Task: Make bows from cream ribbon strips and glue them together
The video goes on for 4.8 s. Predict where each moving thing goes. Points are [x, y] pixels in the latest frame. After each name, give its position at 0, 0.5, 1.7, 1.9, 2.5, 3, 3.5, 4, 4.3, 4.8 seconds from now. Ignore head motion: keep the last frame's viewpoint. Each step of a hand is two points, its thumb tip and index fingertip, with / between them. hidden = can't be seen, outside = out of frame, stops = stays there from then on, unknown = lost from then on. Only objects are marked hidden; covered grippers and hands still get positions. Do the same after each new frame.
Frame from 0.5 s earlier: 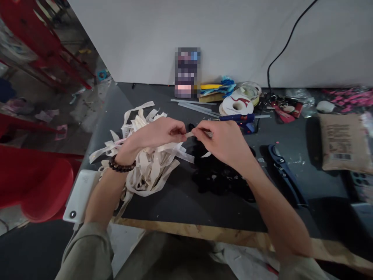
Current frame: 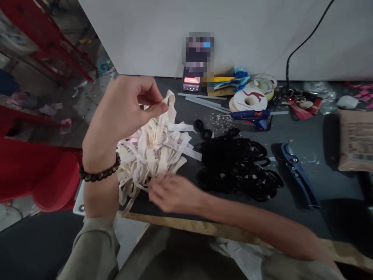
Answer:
cream ribbon strip: [171, 105] [194, 111] [186, 141] [190, 131] [183, 141] [190, 138] [191, 131] [187, 132] [186, 138] [197, 137]
pile of cream ribbon strips: [153, 152] [160, 148] stops
left hand: [166, 105]/[157, 109] [177, 115]/[174, 118] [177, 127]/[178, 131] [185, 129]/[185, 136] [171, 139]/[163, 145] [167, 135]/[161, 138] [156, 124]/[156, 131] [144, 125]/[145, 132] [149, 133]/[146, 140] [160, 133]/[158, 137]
right hand: [150, 191]/[149, 189] [136, 178]/[134, 174] [186, 154]/[182, 151] [185, 134]/[187, 132] [195, 142]/[191, 151] [198, 140]/[205, 145] [208, 133]/[216, 137] [210, 136]/[220, 143] [210, 141]/[221, 145] [217, 141]/[228, 145]

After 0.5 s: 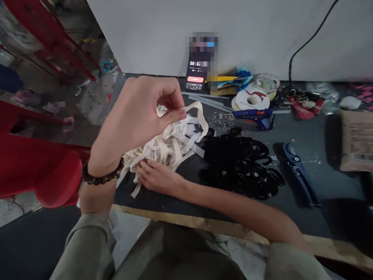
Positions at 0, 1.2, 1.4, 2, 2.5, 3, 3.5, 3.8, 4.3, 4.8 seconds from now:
cream ribbon strip: [198, 109] [190, 139] [194, 129] [186, 138] [193, 136] [194, 129] [190, 130] [189, 136] [200, 135] [194, 138]
left hand: [182, 112]/[178, 115] [181, 125]/[181, 129] [189, 127]/[188, 134] [175, 136]/[166, 142] [170, 133]/[164, 136] [161, 121]/[161, 128] [149, 122]/[149, 129] [154, 130]/[151, 137] [164, 130]/[161, 134] [172, 140]/[167, 142]
right hand: [139, 175]/[137, 171] [189, 151]/[185, 149] [189, 131]/[191, 129] [198, 139]/[194, 148] [202, 137]/[208, 143] [211, 130]/[219, 135] [213, 133]/[223, 141] [213, 139]/[224, 143] [220, 139]/[230, 143] [217, 139]/[229, 143]

